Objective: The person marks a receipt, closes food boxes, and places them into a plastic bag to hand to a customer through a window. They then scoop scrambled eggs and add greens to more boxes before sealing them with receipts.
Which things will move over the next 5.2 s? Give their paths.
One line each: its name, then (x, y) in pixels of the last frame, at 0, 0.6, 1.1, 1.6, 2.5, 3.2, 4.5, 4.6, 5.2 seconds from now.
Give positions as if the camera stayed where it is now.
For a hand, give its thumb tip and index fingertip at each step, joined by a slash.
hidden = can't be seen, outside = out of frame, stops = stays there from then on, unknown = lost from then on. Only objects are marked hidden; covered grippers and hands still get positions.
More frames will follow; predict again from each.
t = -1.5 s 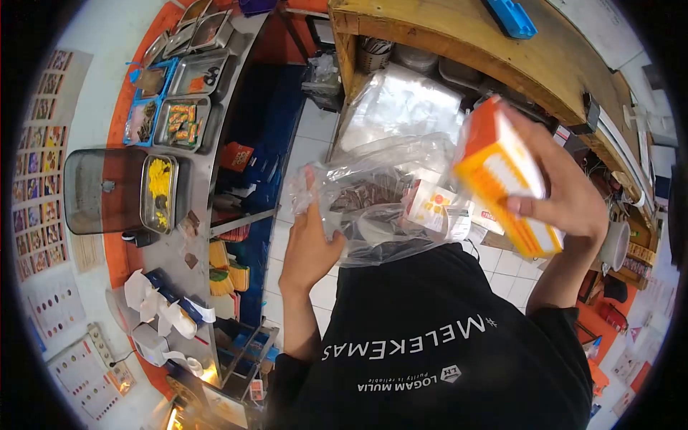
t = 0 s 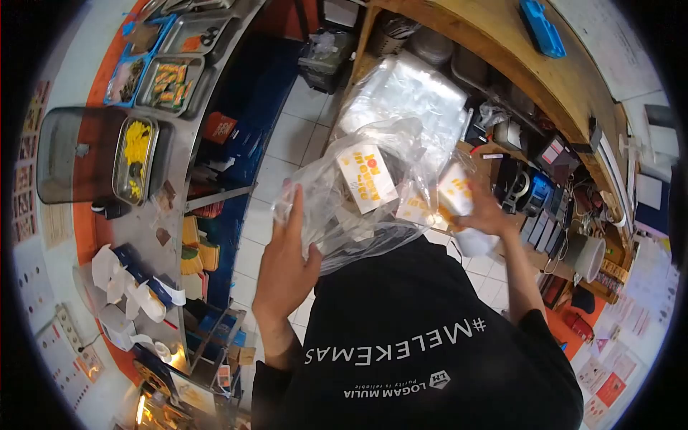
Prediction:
white food box with yellow lettering and receipt: (458, 193) (366, 174) (380, 167) (378, 156) (378, 168) stops
thin clear plastic gloves: hidden hidden hidden hidden hidden hidden (486, 101) (512, 106) (518, 177)
left hand: (310, 248)/(297, 189) (291, 241)/(278, 183) (292, 238)/(286, 181) (307, 235)/(300, 174) (311, 237)/(305, 171) (307, 233)/(294, 165) (459, 95)/(464, 91) (475, 77)/(478, 75) (487, 53)/(480, 42)
right hand: (455, 222)/(467, 172) (300, 192)/(332, 152) (339, 214)/(347, 177) (379, 165)/(381, 154) (429, 223)/(434, 191) (437, 251)/(432, 146) (492, 103)/(497, 99) (519, 112)/(523, 108) (525, 187)/(524, 184)

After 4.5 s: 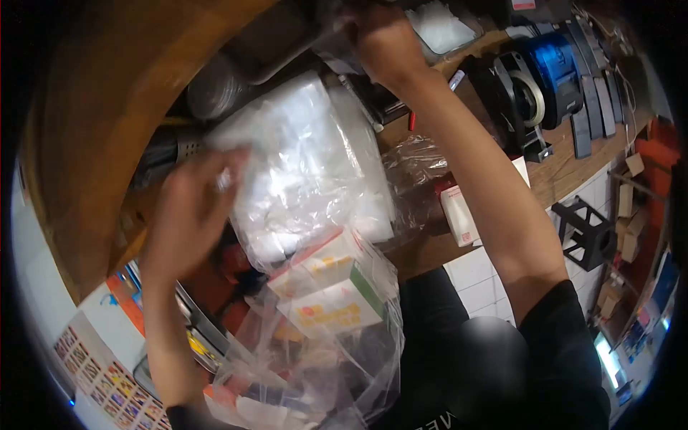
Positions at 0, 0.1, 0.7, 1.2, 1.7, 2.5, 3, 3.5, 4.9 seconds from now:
clear plastic carrier bag: (317, 344) (317, 344) (317, 344) (317, 344) (317, 344) (317, 344) (299, 344) (299, 354) (328, 274)
white food box with yellow lettering: (333, 306) (333, 306) (333, 306) (333, 306) (333, 306) (333, 306) (302, 299) (296, 307) (358, 250)
orange and white food box: hidden hidden hidden hidden hidden hidden (319, 318) outside hidden
thin clear plastic gloves: (339, 43) (347, 19) (506, 130) (373, 69) (340, 85) (415, 253) (315, 268) hidden hidden
left hand: (234, 187)/(237, 158) (253, 71)/(260, 55) (236, 12)/(223, 11) (203, 37)/(210, 28) (272, 36)/(254, 22) (239, 409)/(166, 346) outside/(201, 424) outside/(182, 421) (318, 296)/(304, 290)
right hand: (349, 33)/(347, 18) (370, 10)/outside (534, 137)/(528, 132) (407, 81)/(390, 75) (340, 114)/(339, 92) (441, 242)/(429, 201) (282, 303)/(301, 277) outside (435, 36)/(439, 27)

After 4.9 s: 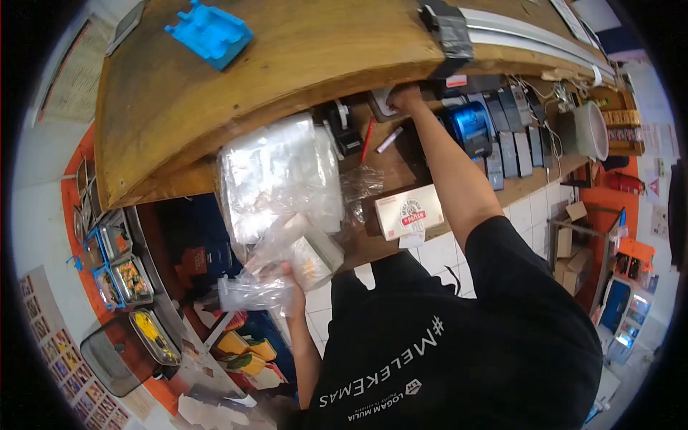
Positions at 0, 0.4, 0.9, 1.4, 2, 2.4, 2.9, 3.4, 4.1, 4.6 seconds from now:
clear plastic carrier bag: (285, 269) (284, 262) (285, 246) (288, 242) (287, 244) (291, 246) (292, 243) (286, 240) stops
left hand: (283, 265)/(271, 265) (295, 289)/(288, 280) (293, 294)/(291, 279) (291, 295)/(290, 279) (279, 286)/(274, 277) (279, 299)/(273, 290) (282, 303)/(277, 291) (288, 290)/(285, 277) (293, 292)/(292, 285) (295, 290)/(293, 283)
right hand: (390, 103)/(395, 96) (349, 196)/(348, 195) (312, 280)/(313, 277) (316, 285)/(316, 280) (299, 292)/(291, 283) (292, 288)/(286, 283) (290, 294)/(285, 284) (303, 298)/(301, 298) (300, 290)/(299, 285) (300, 290)/(300, 284)

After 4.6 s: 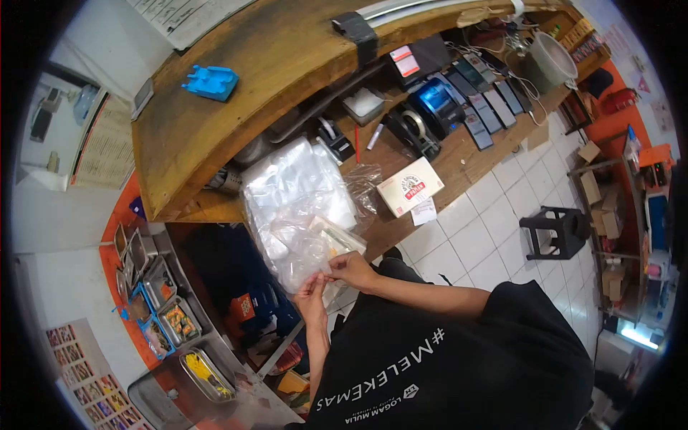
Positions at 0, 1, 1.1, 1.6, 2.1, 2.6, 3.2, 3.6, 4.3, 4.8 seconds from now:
clear plastic carrier bag: (312, 250) (264, 287) (202, 305) (51, 218) (53, 134) (66, 123) stops
white food box with yellow lettering: hidden hidden hidden hidden (64, 145) (73, 136) stops
white food box with yellow lettering and receipt: hidden hidden hidden hidden (57, 141) (70, 126) (74, 121) (79, 117) (76, 119) (79, 114)
orange and white food box: hidden hidden hidden (47, 213) (51, 133) (64, 119) (65, 116) stops
left hand: (323, 276)/(320, 271) (244, 334)/(236, 314) (213, 342)/(206, 320) (76, 279)/(68, 252) (64, 149)/(70, 142) (75, 136)/(84, 131) (83, 158)/(90, 148) (108, 204)/(113, 192) (115, 234)/(121, 224) (111, 256)/(117, 246)
right hand: (327, 275)/(326, 271) (277, 289)/(272, 269) (189, 306)/(193, 279) unknown

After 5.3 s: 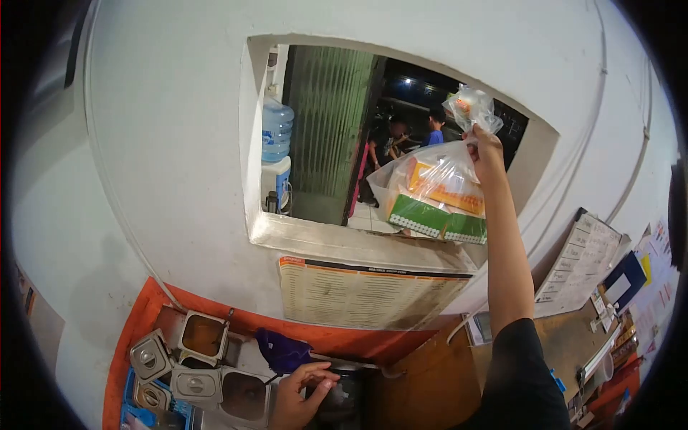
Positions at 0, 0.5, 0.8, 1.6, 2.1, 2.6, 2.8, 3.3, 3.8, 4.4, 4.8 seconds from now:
clear plastic carrier bag: (439, 188) (418, 191) (415, 200) (417, 210) (419, 210) (416, 211) (411, 211) (390, 208) (377, 208) hidden hidden
white food box with yellow lettering: (417, 213) (399, 210) (396, 217) (399, 229) (403, 231) (399, 229) (393, 225) (370, 217) hidden hidden hidden
white food box with yellow lettering and receipt: (468, 225) (436, 220) (432, 228) (433, 236) (435, 236) (431, 237) (424, 236) (398, 233) hidden hidden hidden
orange and white food box: (446, 185) (424, 190) (420, 200) (420, 211) (423, 212) (421, 212) (414, 211) (393, 206) (377, 210) hidden hidden
left hand: (331, 381)/(327, 366) (334, 363)/(336, 353) (324, 360)/(324, 349) (321, 360)/(321, 350) (319, 352)/(322, 339) (317, 351)/(318, 340) (317, 350)/(316, 343) (318, 349)/(316, 342) (315, 367)/(313, 357) outside unknown
right hand: (473, 123)/(468, 130) (441, 145)/(438, 151) (437, 155)/(434, 160) (436, 169)/(435, 172) (439, 170)/(438, 173) (438, 169)/(437, 171) (432, 167)/(432, 168) (412, 166)/(413, 170) (400, 178)/(399, 173) (252, 372)/(246, 369) unknown

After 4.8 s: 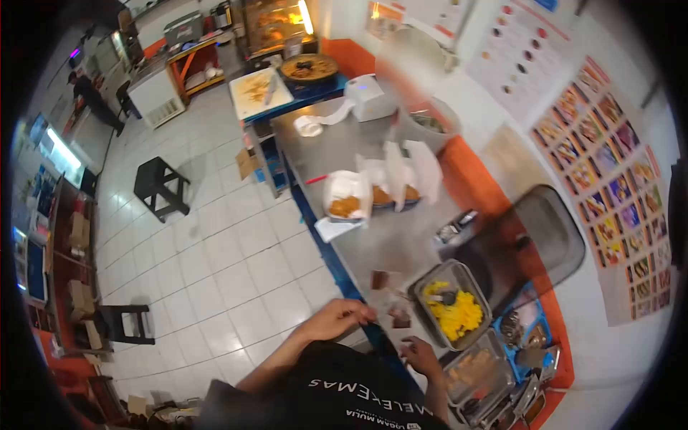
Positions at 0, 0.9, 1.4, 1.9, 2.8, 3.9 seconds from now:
open box of chicken and rice: (345, 198) (347, 197) (356, 189) stops
white paper receipt: (338, 228) (338, 228) (352, 219) stops
small sachet of red sauce: (381, 281) (381, 281) (381, 281) (385, 282) (403, 215) (393, 185)
small sachet of red sauce: (400, 316) (400, 316) (400, 316) (400, 316) (400, 316) (402, 301)
left hand: (366, 322)/(374, 317) (349, 172)/(352, 170) (354, 164)/(352, 166) (318, 168)/(319, 167) (338, 174)/(347, 171) (353, 186)/(365, 184)
right hand: (407, 352)/(407, 345) (329, 228)/(341, 224) (338, 225)/(351, 220) (379, 282)/(384, 285) (408, 208)/(420, 208) (408, 302)/(412, 310)

